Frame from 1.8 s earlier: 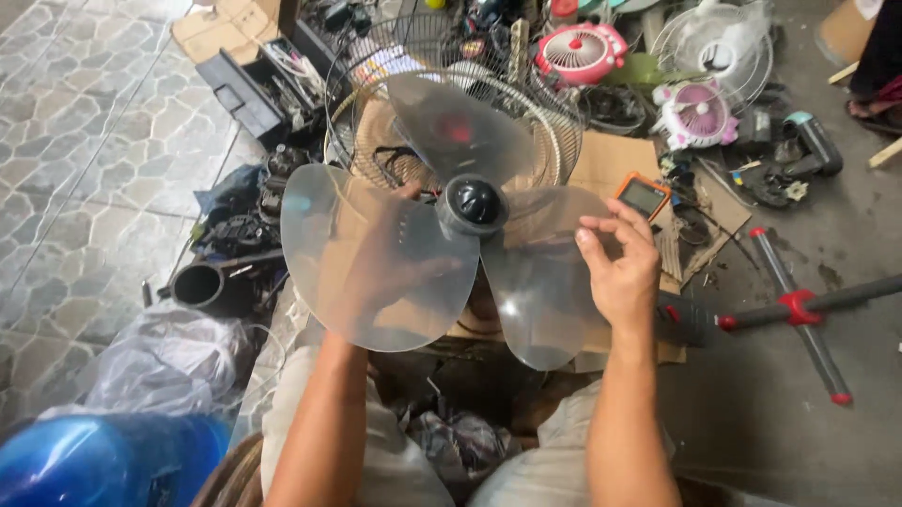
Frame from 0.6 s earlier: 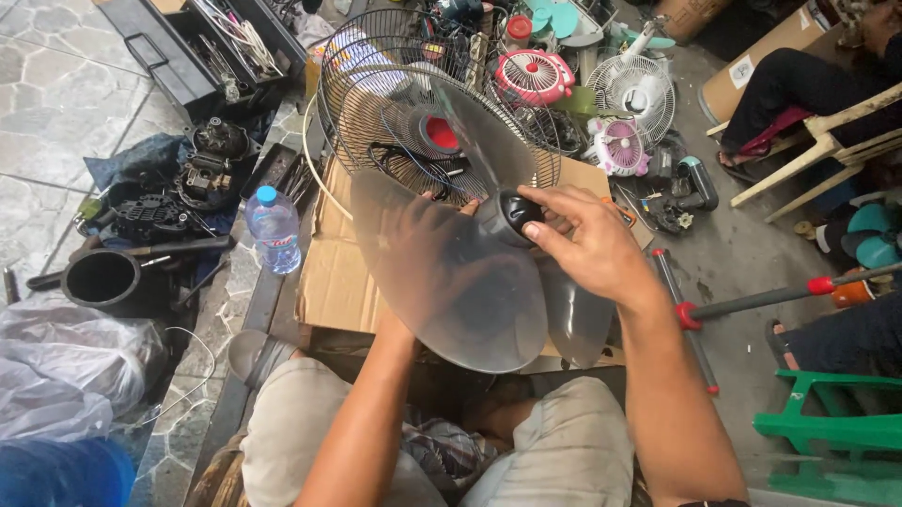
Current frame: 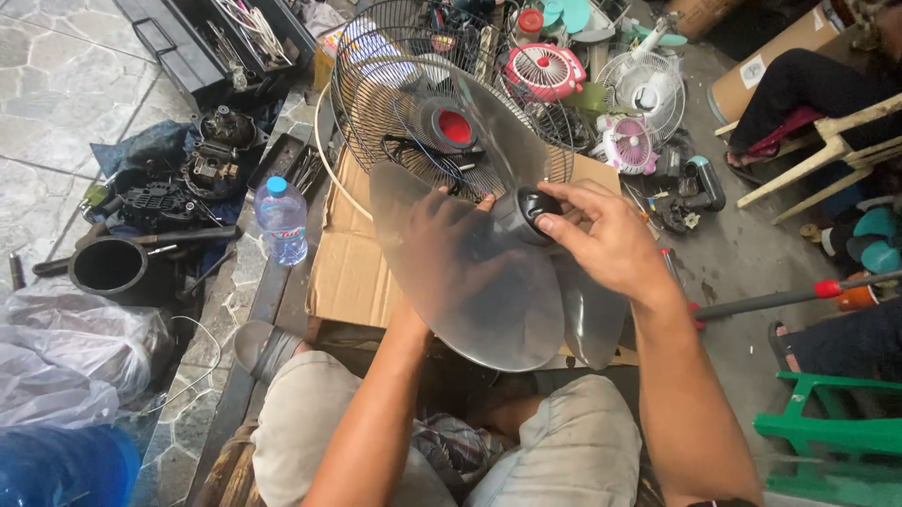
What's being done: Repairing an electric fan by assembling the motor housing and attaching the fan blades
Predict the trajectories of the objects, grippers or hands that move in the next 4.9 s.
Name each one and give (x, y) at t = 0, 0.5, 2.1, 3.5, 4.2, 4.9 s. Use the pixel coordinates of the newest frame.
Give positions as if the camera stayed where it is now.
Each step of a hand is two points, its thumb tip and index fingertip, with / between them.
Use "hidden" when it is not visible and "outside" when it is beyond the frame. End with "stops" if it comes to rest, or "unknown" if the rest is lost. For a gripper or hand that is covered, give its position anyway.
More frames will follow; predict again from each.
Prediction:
dark grey fan motor assembly with translucent blades: (486, 237) (488, 235) (473, 168) (456, 131) (452, 137) (463, 136)
left hand: (516, 255)/(496, 205) (523, 253)/(496, 199) (511, 191)/(446, 134) (495, 126)/(442, 101) (388, 131)/(386, 126) (432, 286)/(410, 275)
right hand: (540, 222)/(542, 187) (550, 224)/(539, 187) (591, 261)/(606, 204) (554, 181)/(549, 125) (540, 187)/(544, 130) (528, 252)/(529, 223)

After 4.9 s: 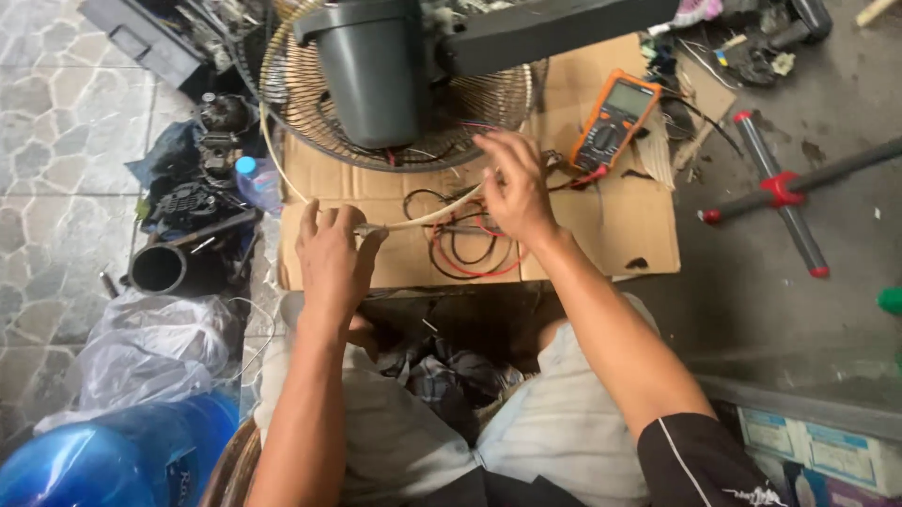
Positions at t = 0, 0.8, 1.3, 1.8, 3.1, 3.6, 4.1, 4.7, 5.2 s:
cream plastic fan guard ring: (395, 110) (386, 94) (404, 86) (415, 93) (409, 92) (381, 79) (360, 62) (391, 55) (378, 47)
red and white handled screwdriver: (518, 173) (514, 181) (610, 176) (519, 195) (509, 193) (493, 196) (500, 195) (503, 195) (493, 196)
left hand: (386, 237)/(361, 231) (356, 195)/(316, 200) (363, 191)/(361, 199) (386, 206)/(376, 209) (388, 206)/(381, 199) (379, 199)/(368, 188) (338, 170)/(321, 152) (369, 173)/(358, 157) (351, 152)/(337, 137)
right hand: (489, 175)/(477, 141) (528, 195)/(530, 171) (636, 153)/(645, 157) (545, 172)/(550, 178) (532, 179)/(541, 173) (519, 187)/(527, 178) (526, 182)/(535, 175) (526, 182)/(536, 175) (515, 188)/(525, 179)

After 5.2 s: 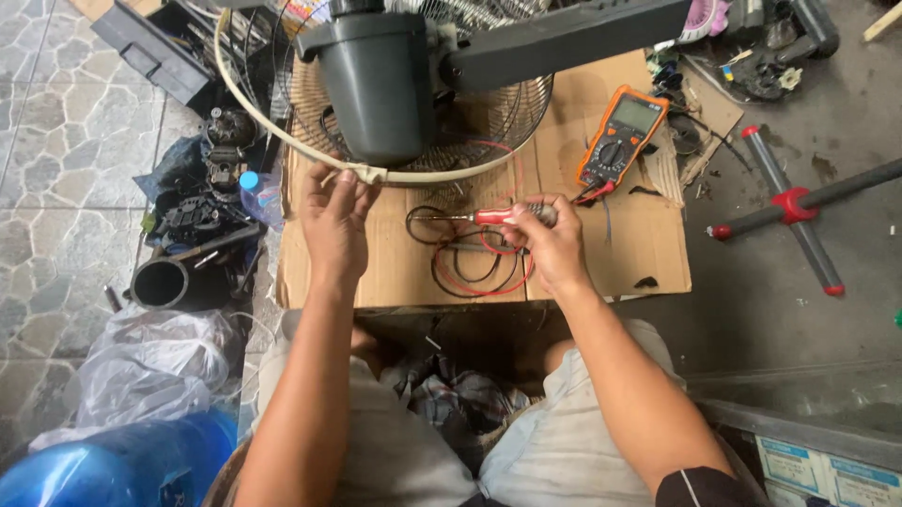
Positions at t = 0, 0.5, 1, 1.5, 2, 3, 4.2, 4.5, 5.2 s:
cream plastic fan guard ring: (381, 65) (377, 61) (390, 73) (388, 72) (391, 72) (399, 105) (412, 122) stops
black wire fan grille: (397, 73) (397, 73) (397, 73) (397, 73) (397, 73) (397, 80) (391, 94) (392, 98) (395, 102)
left hand: (350, 172)/(336, 156) (346, 172)/(337, 156) (340, 162)/(324, 155) (331, 159)/(304, 156) (317, 154)/(282, 138) (320, 188)/(282, 176) (239, 131)/(234, 129) (223, 129)/(232, 124) (255, 150)/(251, 150)
right hand: (518, 208)/(529, 199) (522, 168)/(522, 167) (539, 121)/(544, 123) (535, 117)/(544, 112) (545, 112)/(554, 102) (539, 138)/(551, 115) (549, 110)/(561, 97) (564, 113)/(566, 108) (558, 110)/(558, 106)

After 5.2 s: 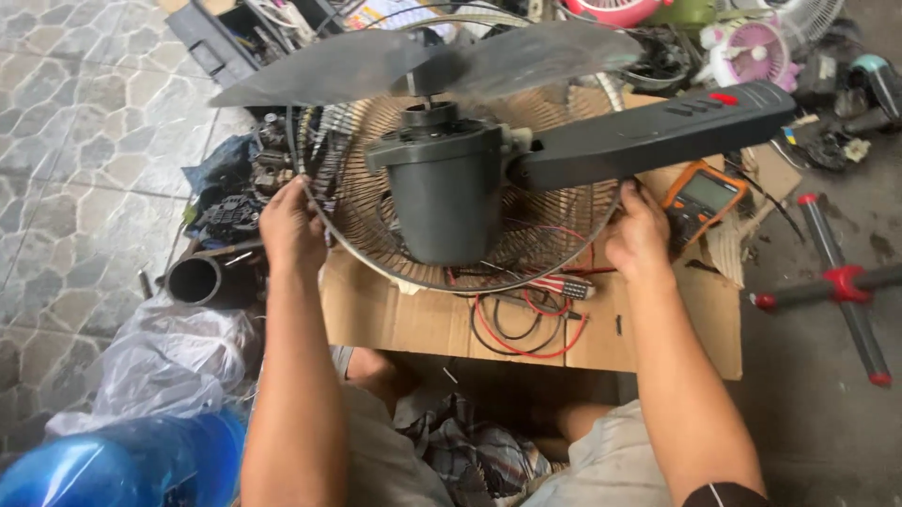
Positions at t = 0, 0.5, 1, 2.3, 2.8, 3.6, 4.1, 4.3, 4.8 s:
cream plastic fan guard ring: (462, 158) (462, 158) (462, 158) (468, 206) (464, 209) (467, 200) stops
black wire fan grille: (454, 148) (470, 140) (463, 145) (482, 166) stops
orange digital multimeter: (693, 206) (693, 206) (693, 206) (693, 206) (693, 206) (696, 221) (723, 219) (726, 227) (687, 239)
left hand: (308, 179)/(304, 177) (310, 166)/(311, 168) (307, 148)/(305, 156) (363, 256)/(334, 249) (376, 258)/(341, 246) (389, 261)/(351, 247) (392, 262)/(352, 248) (395, 263)/(356, 248) (387, 263)/(350, 250)
right hand: (622, 179)/(622, 174) (626, 179)/(632, 177) (607, 200)/(622, 185) (600, 231)/(624, 205) (591, 236)/(615, 207) (653, 221)/(758, 201) (691, 220)/(749, 211) (707, 217)/(733, 215) (702, 226)/(717, 222)

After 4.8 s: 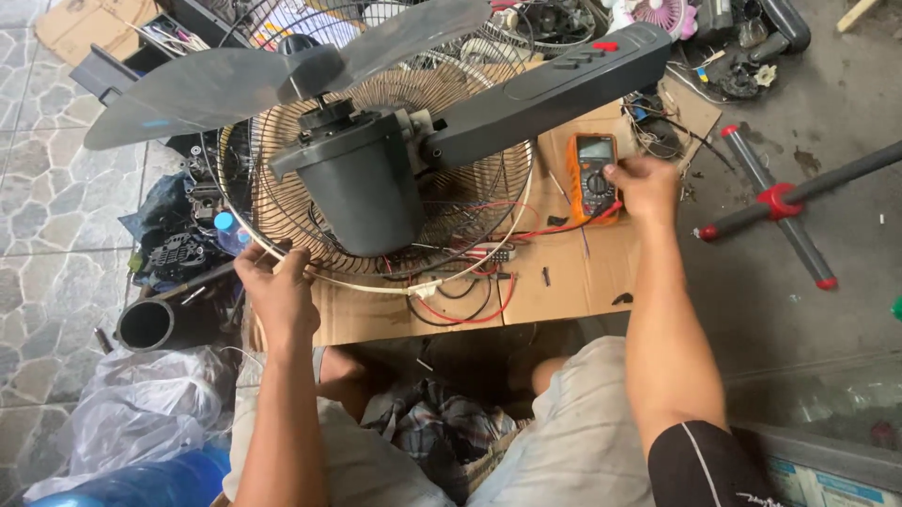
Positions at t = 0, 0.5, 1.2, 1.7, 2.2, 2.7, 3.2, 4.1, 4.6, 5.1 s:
cream plastic fan guard ring: (375, 175) (373, 176) (410, 182) (412, 170) stops
black wire fan grille: (369, 138) (369, 138) (406, 158) (410, 154) (410, 159) (411, 158) (411, 157) (402, 159) (410, 156) (414, 156)
orange digital multimeter: (593, 177) (575, 185) stops
left hand: (304, 251)/(266, 246) (310, 260)/(275, 245) (318, 243)/(297, 245) (288, 227)/(281, 227) (287, 225)/(268, 205) (294, 223)/(269, 204) (300, 216)/(274, 199) (294, 218)/(274, 204) (287, 218)/(271, 209) (261, 203)/(273, 210)
right hand: (606, 163)/(619, 156) (524, 189)/(525, 183) (536, 206)/(556, 199) (553, 190)/(561, 191) (553, 180)/(557, 175) (555, 183)/(560, 177) (556, 191)/(563, 181) (566, 183)/(575, 164) (562, 185)/(580, 166) (559, 181)/(570, 171)

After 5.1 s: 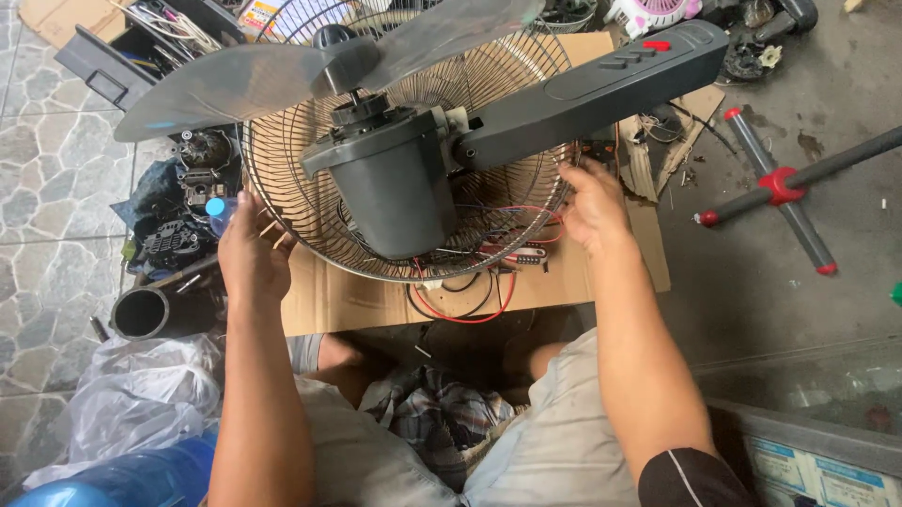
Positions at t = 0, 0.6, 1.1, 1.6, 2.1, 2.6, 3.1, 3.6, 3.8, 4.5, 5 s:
cream plastic fan guard ring: (406, 155) (411, 150) (405, 153) (410, 144) (407, 129) stops
left hand: (250, 191)/(263, 198) (271, 202)/(273, 199) (245, 181)/(242, 179) (262, 187)/(252, 171) (254, 178)/(249, 162) (254, 184)/(246, 165) (258, 186)/(249, 168) (263, 189)/(254, 166) (258, 178)/(247, 158) (259, 179)/(247, 159) (258, 185)/(248, 167)
right hand: (560, 167)/(570, 156) (572, 165)/(587, 149) (569, 159)/(592, 136) (574, 153)/(595, 131) (581, 142)/(592, 133) (579, 142)/(591, 129) (578, 148)/(588, 131) (580, 152)/(589, 133) (579, 144)/(583, 131) stops

